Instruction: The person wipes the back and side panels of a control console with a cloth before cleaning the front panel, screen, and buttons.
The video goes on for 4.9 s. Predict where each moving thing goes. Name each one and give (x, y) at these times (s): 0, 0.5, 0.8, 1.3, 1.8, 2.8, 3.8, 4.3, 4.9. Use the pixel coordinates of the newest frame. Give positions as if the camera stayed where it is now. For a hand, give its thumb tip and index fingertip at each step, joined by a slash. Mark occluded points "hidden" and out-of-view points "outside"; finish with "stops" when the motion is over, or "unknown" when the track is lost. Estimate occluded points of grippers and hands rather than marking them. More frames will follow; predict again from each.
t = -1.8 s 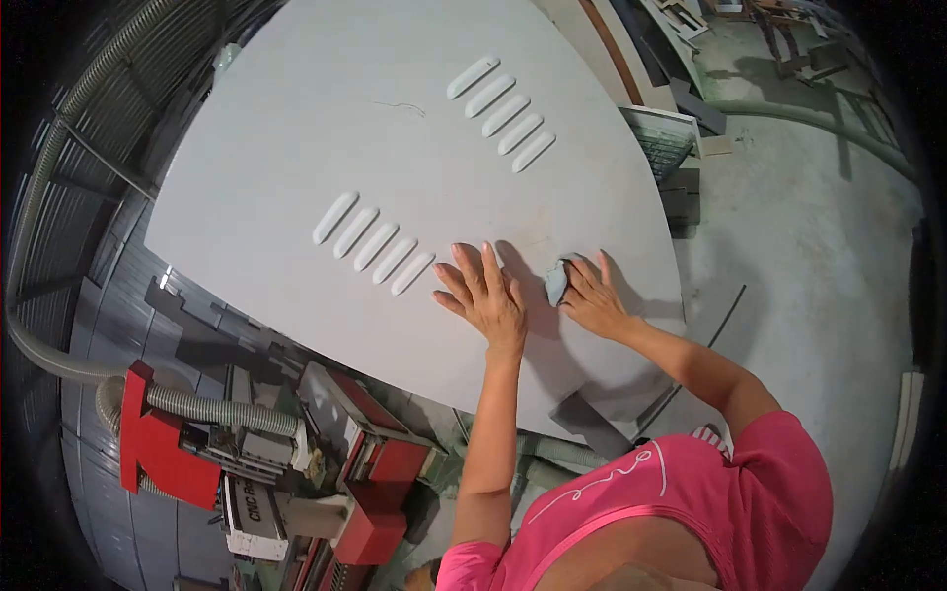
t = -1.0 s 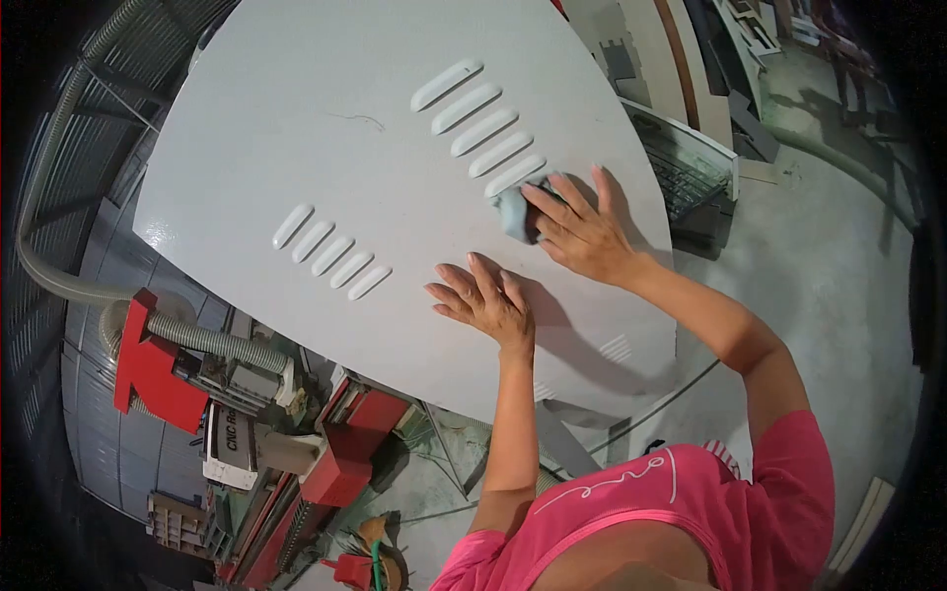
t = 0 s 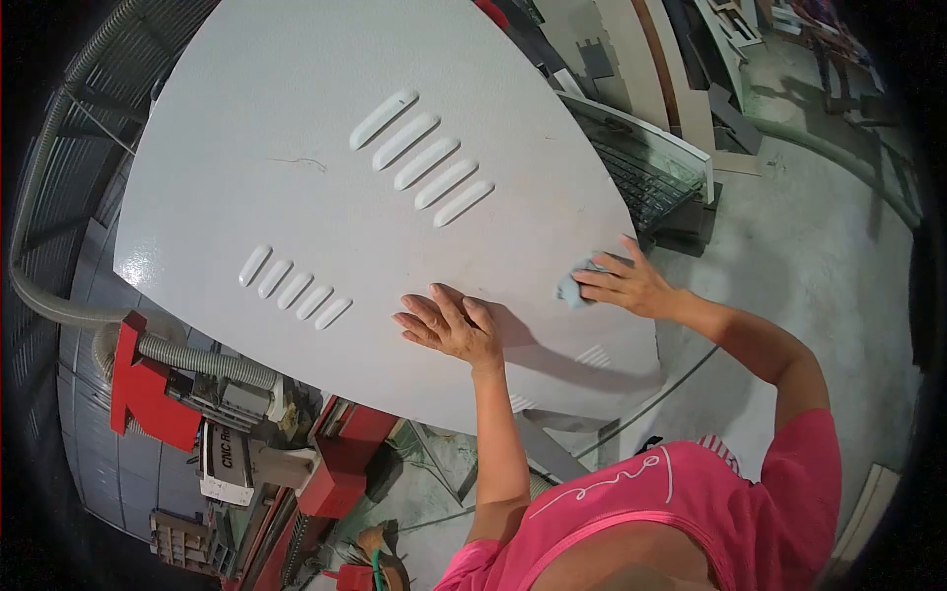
light blue-grey cloth: (577, 285) (532, 170) (599, 232) (472, 55) outside (292, 27) (321, 124) (338, 169) (212, 128)
right hand: (604, 289)/(584, 286) (562, 186)/(547, 179) (617, 244)/(609, 238) (512, 75)/(501, 71) outside (301, 8)/outside (246, 34)/(199, 18) (375, 145)/(315, 172) (236, 121)/(193, 102)

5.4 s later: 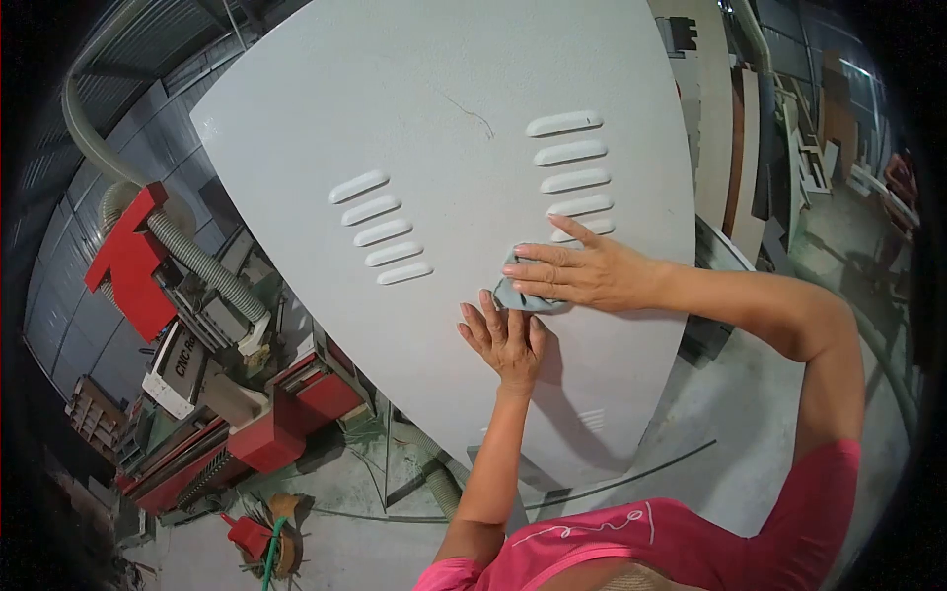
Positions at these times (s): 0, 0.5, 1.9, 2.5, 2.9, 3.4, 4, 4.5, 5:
light blue-grey cloth: (521, 285) (402, 12) (413, 220) (287, 62) (320, 174) (260, 144) (231, 139) (211, 115) (251, 237)
right hand: (564, 291)/(516, 284) (405, 5)/outside (467, 227)/(406, 203) (303, 62)/(272, 31) (353, 168)/(308, 169) (303, 136)/(248, 138) (272, 128)/(224, 133) (239, 113)/(202, 103) (277, 219)/(242, 234)

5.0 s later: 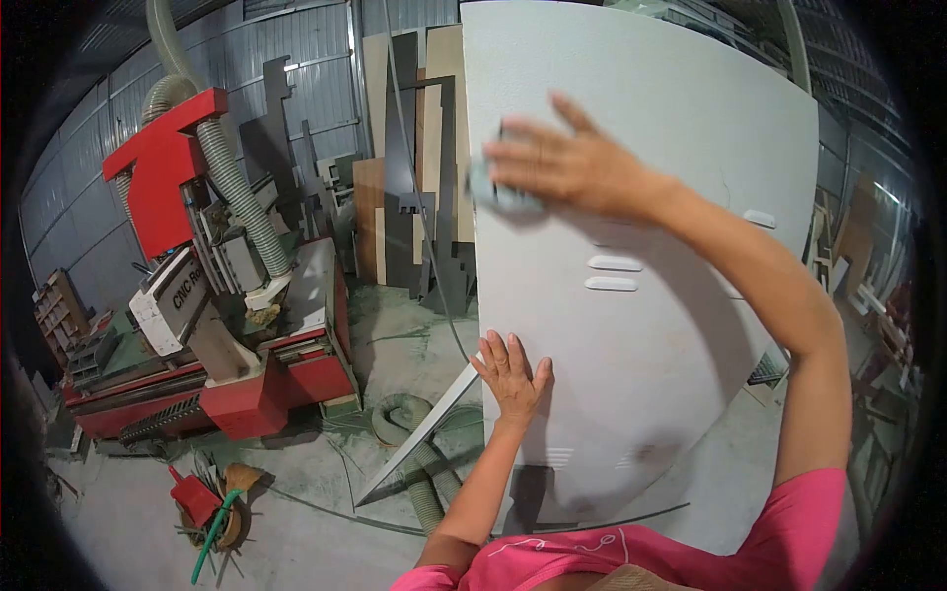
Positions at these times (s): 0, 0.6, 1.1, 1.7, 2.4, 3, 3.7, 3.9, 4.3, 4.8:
light blue-grey cloth: (500, 182) (468, 256) (491, 133) (542, 140) (690, 284) (727, 380) (752, 357) (751, 363) (749, 480) (791, 508)
left hand: (545, 358)/(512, 333) (497, 372)/(466, 338) (480, 343)/(448, 313) (487, 335)/(468, 304) (494, 332)/(466, 305) (626, 304)/(631, 273) (632, 355)/(629, 327) (660, 358)/(650, 330) (734, 360)/(730, 335) (732, 365)/(731, 345)
right hand: (544, 180)/(497, 173) (508, 272)/(468, 245) (541, 164)/(493, 127) (570, 184)/(538, 144) (687, 304)/(693, 274) (708, 386)/(730, 381) (732, 370)/(756, 359) (743, 377)/(761, 362) (748, 490)/(755, 474) (790, 513)/(794, 509)

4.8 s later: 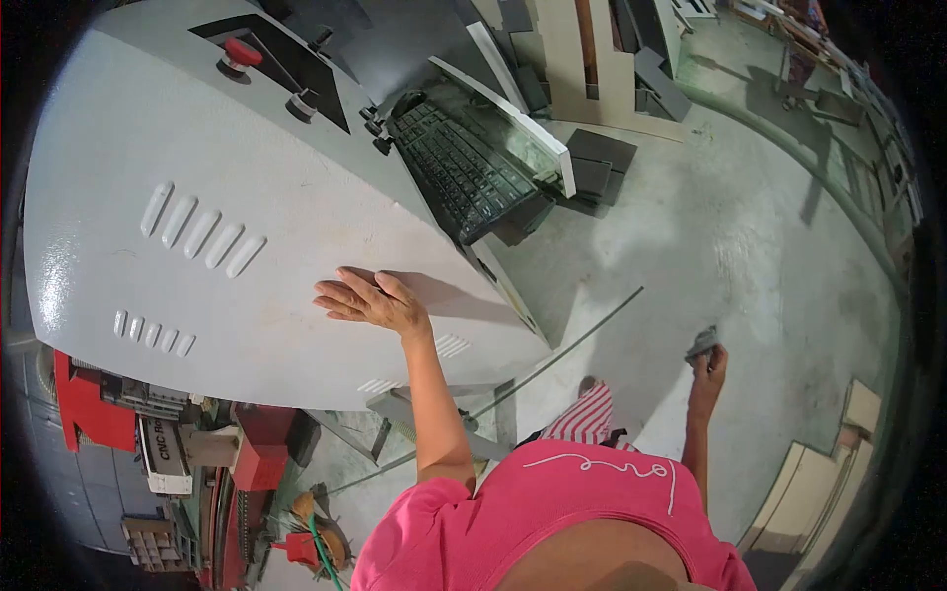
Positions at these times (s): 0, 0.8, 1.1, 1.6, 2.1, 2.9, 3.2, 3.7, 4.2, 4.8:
light blue-grey cloth: (703, 346) (412, 177) (305, 139) hidden (165, 18) (161, 0) (193, 12) outside outside outside
left hand: (377, 273)/(337, 268) (389, 271)/(346, 281) (435, 201)/(372, 216) (404, 204)/(359, 211) (401, 204)/(355, 216) (402, 196)/(353, 225) (404, 200)/(354, 227) (403, 211)/(355, 249) (374, 163)/(323, 202) (347, 175)/(320, 223)
right hand: (702, 356)/(713, 342) (449, 174)/(416, 158) (346, 140)/(320, 126) unknown

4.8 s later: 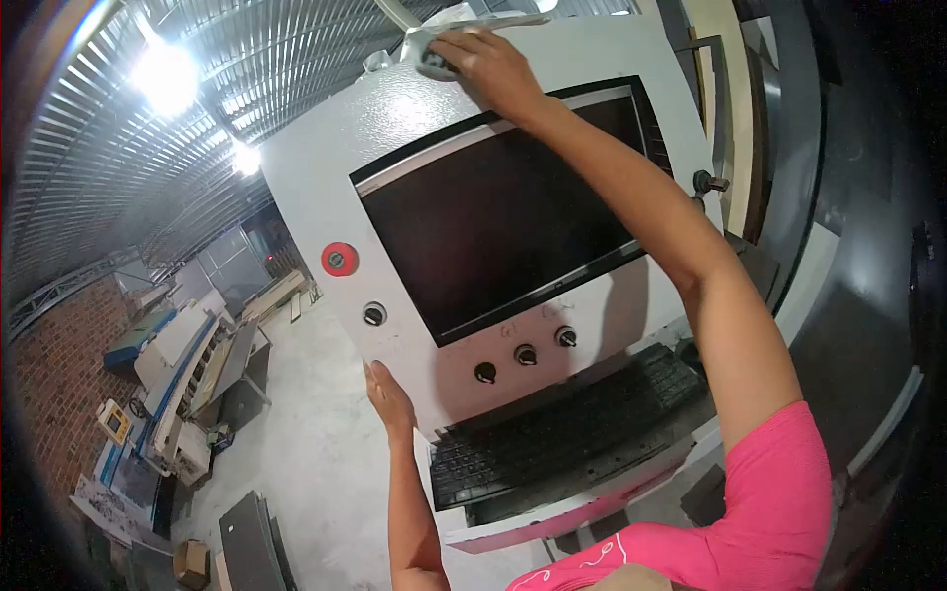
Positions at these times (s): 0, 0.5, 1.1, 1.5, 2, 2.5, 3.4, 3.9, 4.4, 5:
light blue-grey cloth: (438, 56) (492, 42) (534, 27) (596, 56) (630, 65) (638, 50) (688, 116) (716, 264) (697, 262) (676, 136)
right hand: (462, 64)/(438, 46) (513, 56)/(487, 32) (556, 39)/(538, 16) (616, 70)/(593, 52) (649, 83)/(629, 61) (657, 63)/(641, 40) (701, 117)/(693, 100) (714, 267)/(723, 262) (694, 267)/(703, 260) (689, 143)/(683, 127)

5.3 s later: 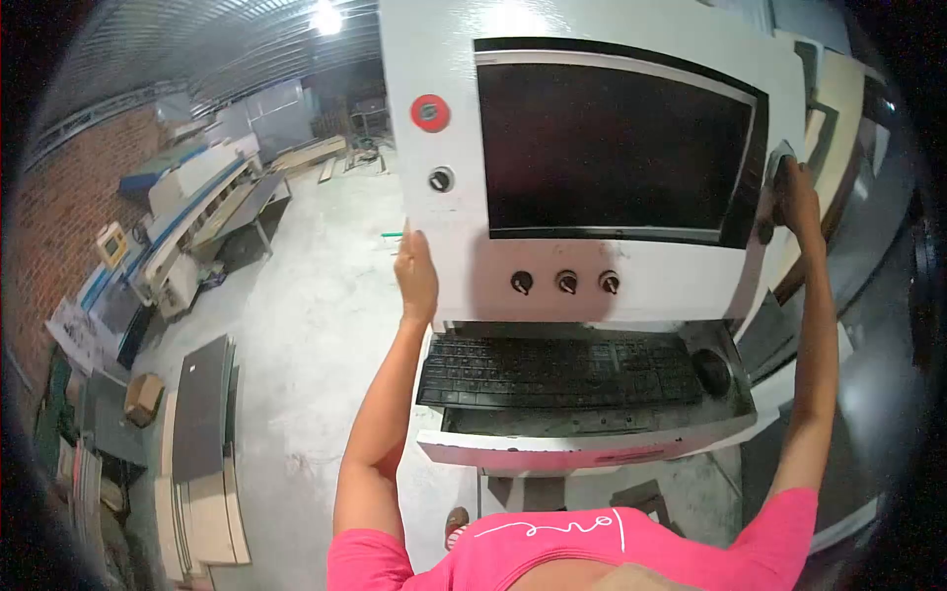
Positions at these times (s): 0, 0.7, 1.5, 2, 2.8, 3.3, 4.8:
light blue-grey cloth: (778, 167) (392, 13) (453, 255) (368, 155) (408, 78) (444, 145) (435, 297)
left hand: (413, 232)/(421, 229) (416, 239)/(416, 213) (417, 243)/(415, 216) (409, 251)/(418, 221) (418, 254)/(418, 222) unknown
right hand: (784, 181)/(785, 158) (411, 17)/(413, 7) (463, 279)/(460, 265) (388, 171)/(381, 166) (426, 83)/(426, 73) (452, 159)/(444, 143) (451, 314)/(442, 301)

